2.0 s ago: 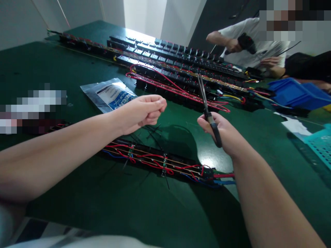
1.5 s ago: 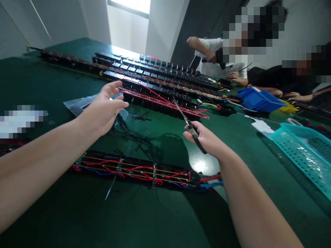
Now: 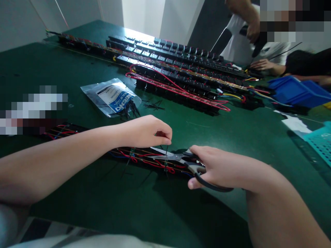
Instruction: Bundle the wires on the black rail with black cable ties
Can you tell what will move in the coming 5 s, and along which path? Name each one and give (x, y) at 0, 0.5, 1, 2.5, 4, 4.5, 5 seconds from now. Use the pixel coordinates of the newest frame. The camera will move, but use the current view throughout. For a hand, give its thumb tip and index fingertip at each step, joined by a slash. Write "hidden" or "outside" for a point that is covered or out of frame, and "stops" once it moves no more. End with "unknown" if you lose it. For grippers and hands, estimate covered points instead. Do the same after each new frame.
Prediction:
scissors with dark handles: (185, 160) (184, 160) (184, 159) (184, 158) (176, 149) (170, 145) (157, 147)
left hand: (170, 142)/(166, 144) (171, 142)/(167, 145) (170, 141)/(167, 144) (169, 136)/(166, 139) (137, 144)/(137, 143) (135, 138)/(133, 138) (136, 135)/(131, 139)
right hand: (187, 185)/(191, 164) (183, 184)/(192, 165) (183, 180)/(195, 166) (187, 182)/(191, 160) (176, 166)/(182, 154) (166, 165)/(174, 153) (152, 169)/(163, 150)

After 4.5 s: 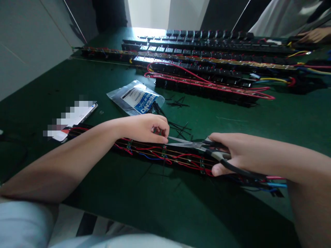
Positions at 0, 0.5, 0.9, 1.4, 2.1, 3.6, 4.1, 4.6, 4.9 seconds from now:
scissors with dark handles: (206, 147) (190, 150) (184, 150) (180, 150) (179, 151) (232, 164) (219, 176) (216, 174) (215, 174)
left hand: (167, 142)/(164, 142) (168, 139)/(163, 143) (169, 142)/(165, 145) (169, 140)/(165, 144) (169, 139)/(165, 142) (166, 142)/(148, 145) (142, 180)/(144, 189) (137, 189)/(141, 191) (136, 190)/(141, 190)
right hand: (206, 171)/(210, 156) (189, 175)/(196, 153) (183, 175)/(191, 152) (178, 170)/(192, 152) (178, 168)/(193, 154) (236, 182)/(238, 182) (213, 189)/(235, 196) (212, 192)/(233, 191) (211, 193)/(231, 191)

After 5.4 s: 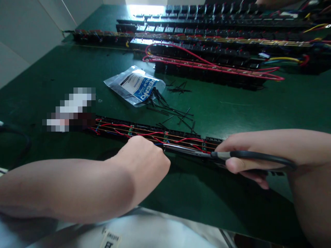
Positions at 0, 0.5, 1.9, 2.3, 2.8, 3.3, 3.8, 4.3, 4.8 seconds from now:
scissors with dark handles: (219, 156) (219, 155) (210, 172) (213, 171) (293, 169) (292, 179) (273, 179) (270, 181) (270, 183)
left hand: (142, 172)/(145, 173) (144, 165)/(144, 175) (145, 174)/(149, 176) (144, 179)/(148, 178) (172, 139)/(160, 142) (225, 183)/(214, 167) (216, 176)/(199, 177) (215, 177)/(197, 178) (219, 181)/(211, 169)
right hand: (216, 173)/(236, 172) (212, 173)/(235, 175) (198, 190)/(220, 187) (198, 190)/(220, 186) outside/(288, 189) outside/(283, 199) (286, 197)/(288, 201) (274, 192)/(281, 202) (275, 192)/(287, 202)

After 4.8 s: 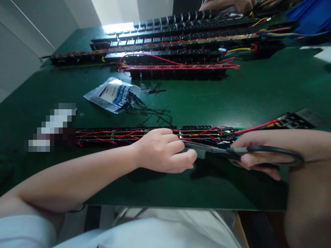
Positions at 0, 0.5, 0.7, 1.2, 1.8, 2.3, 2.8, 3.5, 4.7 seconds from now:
scissors with dark handles: (234, 153) (230, 160) (229, 162) (247, 157) (212, 97) (206, 101) stops
left hand: (192, 161)/(185, 153) (184, 154)/(174, 159) (188, 158)/(174, 161) (167, 121)/(168, 123) (166, 123)/(174, 126) (170, 124)/(175, 125) (171, 122)/(174, 118) (176, 100)/(176, 103) (162, 86)/(156, 68)
right hand: (235, 158)/(251, 166) (224, 173)/(239, 173) (225, 183)/(242, 175) (237, 175)/(250, 175) (205, 103)/(217, 103) (201, 105)/(213, 107) (199, 101)/(209, 104) (202, 102)/(210, 106) (201, 103)/(210, 105)

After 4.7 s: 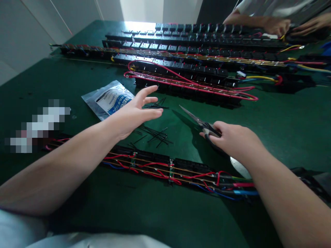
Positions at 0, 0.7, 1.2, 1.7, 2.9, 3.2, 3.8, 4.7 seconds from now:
scissors with dark handles: (207, 127) (206, 127) (206, 127) (206, 127) (205, 127) (205, 127) (203, 125) (200, 128)
left hand: (160, 111)/(159, 86) (162, 143)/(171, 137) (159, 137)/(158, 139) (146, 101)/(142, 98) (152, 107)/(155, 105) (170, 166)/(168, 145) (165, 177)/(170, 155) (170, 178)/(170, 159)
right hand: (203, 132)/(213, 135) (204, 132)/(213, 135) (203, 132)/(213, 135) (203, 132)/(213, 135) (202, 132)/(213, 136) (203, 132)/(213, 135) (206, 133)/(205, 130) (206, 133)/(203, 134)

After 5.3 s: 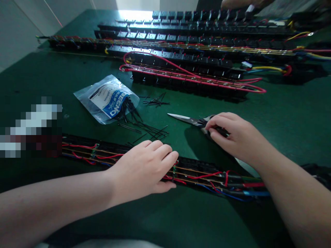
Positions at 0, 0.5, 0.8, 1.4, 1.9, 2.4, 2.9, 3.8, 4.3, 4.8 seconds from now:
black rail with red wires: (155, 166) (155, 166) (149, 162) (140, 160) (137, 157) stops
left hand: (173, 180)/(176, 156) (171, 179)/(176, 153) (164, 176)/(167, 154) (159, 179)/(162, 153) (137, 121)/(142, 118) (138, 121)/(139, 121) (142, 124)/(141, 123) (142, 121)/(142, 120) (146, 130)/(146, 129) (143, 128)/(148, 128)
right hand: (211, 129)/(206, 131) (201, 148)/(198, 147) (200, 185)/(192, 162) (187, 178)/(187, 166) (184, 174)/(182, 162) (181, 174)/(181, 159) stops

